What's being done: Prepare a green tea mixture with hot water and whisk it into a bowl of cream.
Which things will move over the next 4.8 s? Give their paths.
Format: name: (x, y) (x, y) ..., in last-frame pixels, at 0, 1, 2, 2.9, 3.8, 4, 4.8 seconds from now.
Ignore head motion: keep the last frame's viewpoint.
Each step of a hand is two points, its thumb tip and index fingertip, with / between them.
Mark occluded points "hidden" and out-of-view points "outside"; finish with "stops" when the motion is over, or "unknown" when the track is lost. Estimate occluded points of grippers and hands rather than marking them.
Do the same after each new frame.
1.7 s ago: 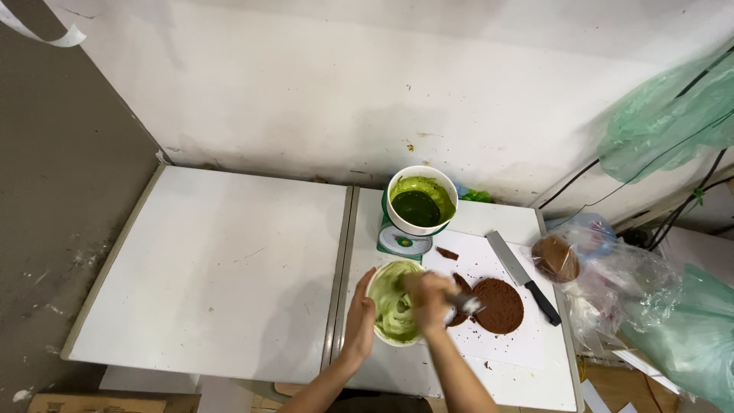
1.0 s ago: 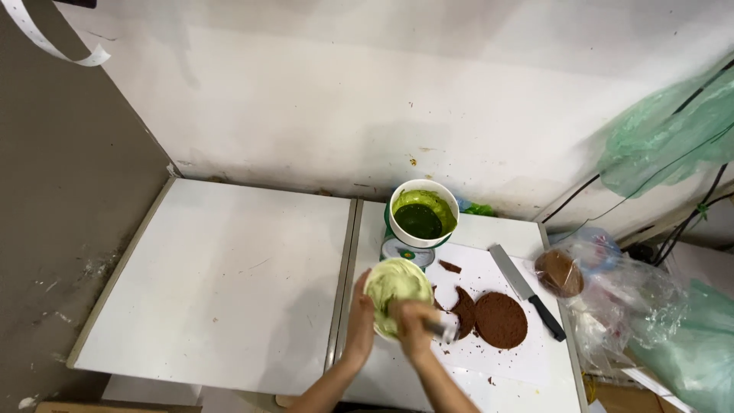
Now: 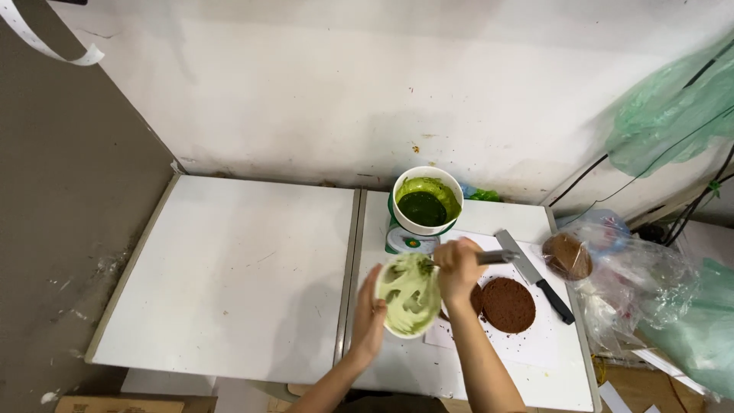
white bowl of pale green cream: (407, 296) (390, 284) (371, 284) (389, 300) (388, 298) (386, 297) (394, 297)
metal whisk: (461, 259) (451, 286) (416, 321) (421, 332) (404, 329) stops
left hand: (379, 298)/(376, 265) (351, 285)/(358, 260) (338, 278)/(344, 264) (363, 289)/(368, 288) (360, 293)/(361, 281) (359, 295)/(360, 283) (371, 311)/(367, 309)
right hand: (456, 251)/(452, 270) (446, 271)/(444, 292) (452, 374)/(439, 322) (428, 354)/(425, 364) (411, 351)/(414, 358) (414, 347)/(416, 353) (412, 350)/(417, 351)

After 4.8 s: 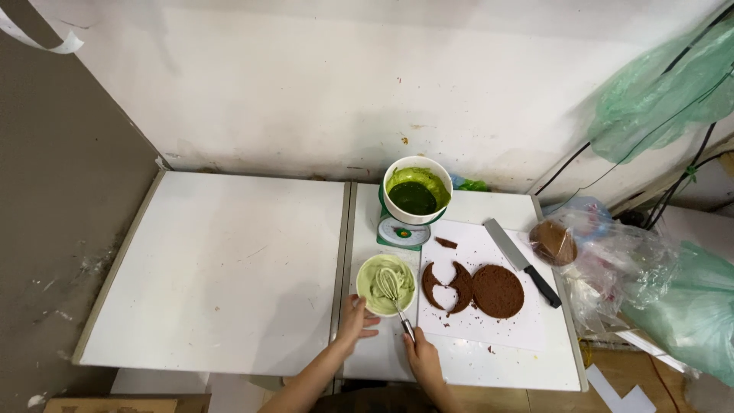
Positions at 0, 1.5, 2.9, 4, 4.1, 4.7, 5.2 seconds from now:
metal whisk: (399, 312) (402, 313) (471, 264) (410, 327) (412, 318) (414, 320) (418, 297)
left hand: (363, 299)/(359, 296) (370, 303)/(358, 288) (365, 302)/(360, 295) (363, 286)/(360, 274) (371, 289)/(365, 273) (360, 284)/(353, 268) (364, 284)/(350, 267)
right hand: (404, 336)/(408, 337) (412, 337)/(414, 334) (498, 289)/(487, 279) (428, 333)/(425, 325) (427, 329)/(423, 323) (427, 321)/(422, 308) (417, 309)/(413, 299)

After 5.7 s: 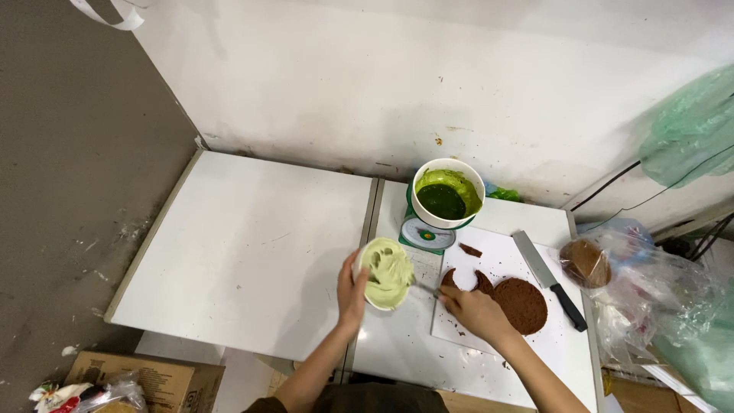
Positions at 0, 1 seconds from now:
white bowl of pale green cream: (385, 274) (376, 258)
metal whisk: (424, 287) (400, 301)
left hand: (365, 268)/(360, 252) (366, 259)/(352, 238)
right hand: (437, 297)/(435, 290) (416, 305)/(408, 318)

